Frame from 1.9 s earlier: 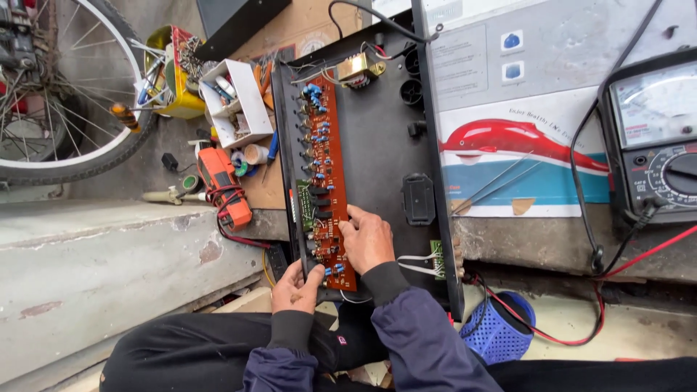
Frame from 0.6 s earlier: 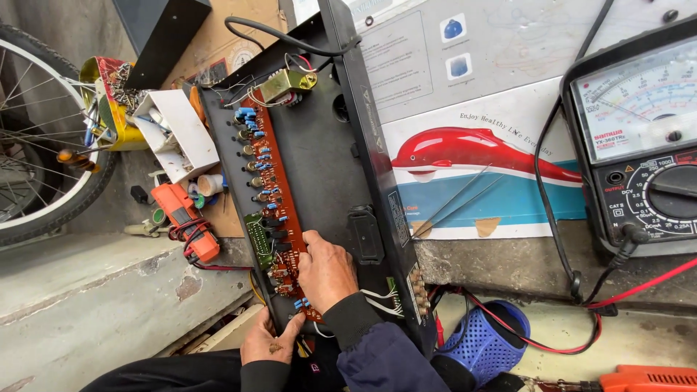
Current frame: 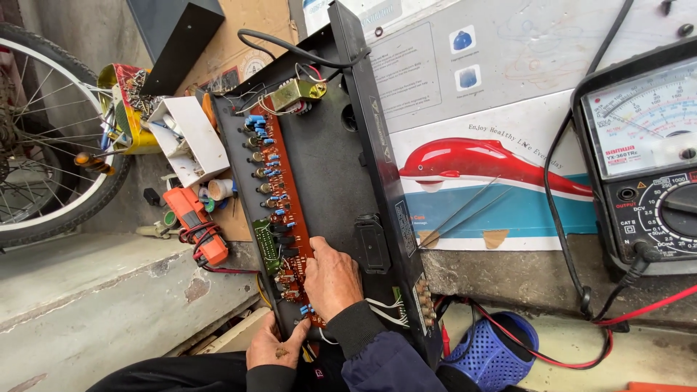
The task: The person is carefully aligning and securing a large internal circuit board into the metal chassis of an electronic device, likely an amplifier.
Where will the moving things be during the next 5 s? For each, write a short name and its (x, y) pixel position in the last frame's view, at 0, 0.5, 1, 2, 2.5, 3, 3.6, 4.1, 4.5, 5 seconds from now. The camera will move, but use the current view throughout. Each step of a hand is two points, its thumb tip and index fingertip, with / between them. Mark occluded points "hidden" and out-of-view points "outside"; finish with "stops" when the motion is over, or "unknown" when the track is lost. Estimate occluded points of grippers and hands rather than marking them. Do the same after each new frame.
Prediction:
long red-brown circuit board: (284, 216) (284, 215) (281, 216) (284, 219) (288, 217) (295, 220) (308, 228) (314, 230) (314, 228) (306, 233)
left hand: (305, 324)/(290, 326) (307, 327)/(288, 321) (304, 329)/(290, 320) (307, 331)/(292, 321) (311, 329)/(296, 324) (312, 326)/(299, 328) (320, 330)/(308, 323) (327, 331)/(312, 315) (329, 330)/(313, 312) (320, 332)/(304, 316)
right hand: (314, 263)/(314, 246) (316, 263)/(316, 255) (315, 265)/(313, 249) (317, 265)/(315, 248) (319, 266)/(318, 244) (320, 267)/(321, 247) (322, 274)/(319, 260) (323, 278)/(320, 261) (324, 276)/(322, 257) (316, 277)/(315, 259)

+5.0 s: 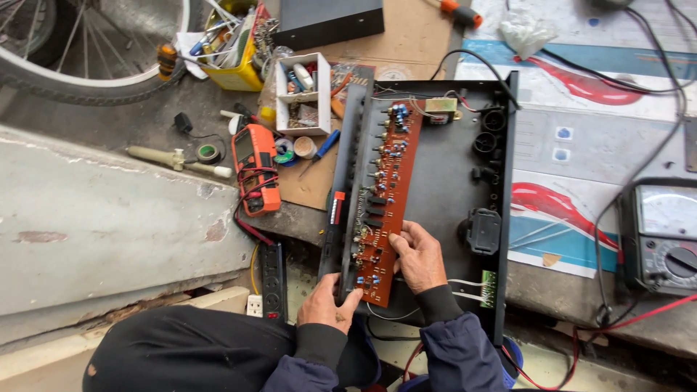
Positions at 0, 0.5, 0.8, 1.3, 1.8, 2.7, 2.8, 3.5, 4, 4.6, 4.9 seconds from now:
long red-brown circuit board: (389, 201) (390, 201) (391, 199) (390, 200) (390, 198) (390, 188) (388, 186) (380, 184) stops
left hand: (358, 294)/(338, 278) (368, 199)/(347, 182) (366, 194)/(353, 187) (363, 190)/(349, 191) (360, 194)/(343, 184) (362, 191)/(350, 190) (361, 191)/(347, 192) (362, 190)/(349, 181) (369, 188)/(354, 190) (360, 192)/(351, 180) (358, 192)/(341, 179)
right hand: (394, 238)/(389, 225) (395, 235)/(392, 224) (395, 235)/(391, 225) (394, 235)/(389, 225) (395, 236)/(389, 223) (410, 225)/(403, 214) (408, 225)/(404, 213) (400, 226)/(397, 213) stops

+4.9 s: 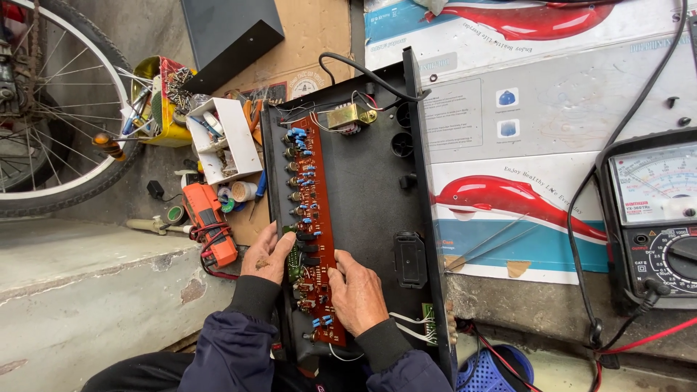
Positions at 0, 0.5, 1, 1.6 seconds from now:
left hand: (289, 239)/(280, 224) (292, 238)/(281, 217) (294, 221)/(283, 207) (305, 219)/(280, 211)

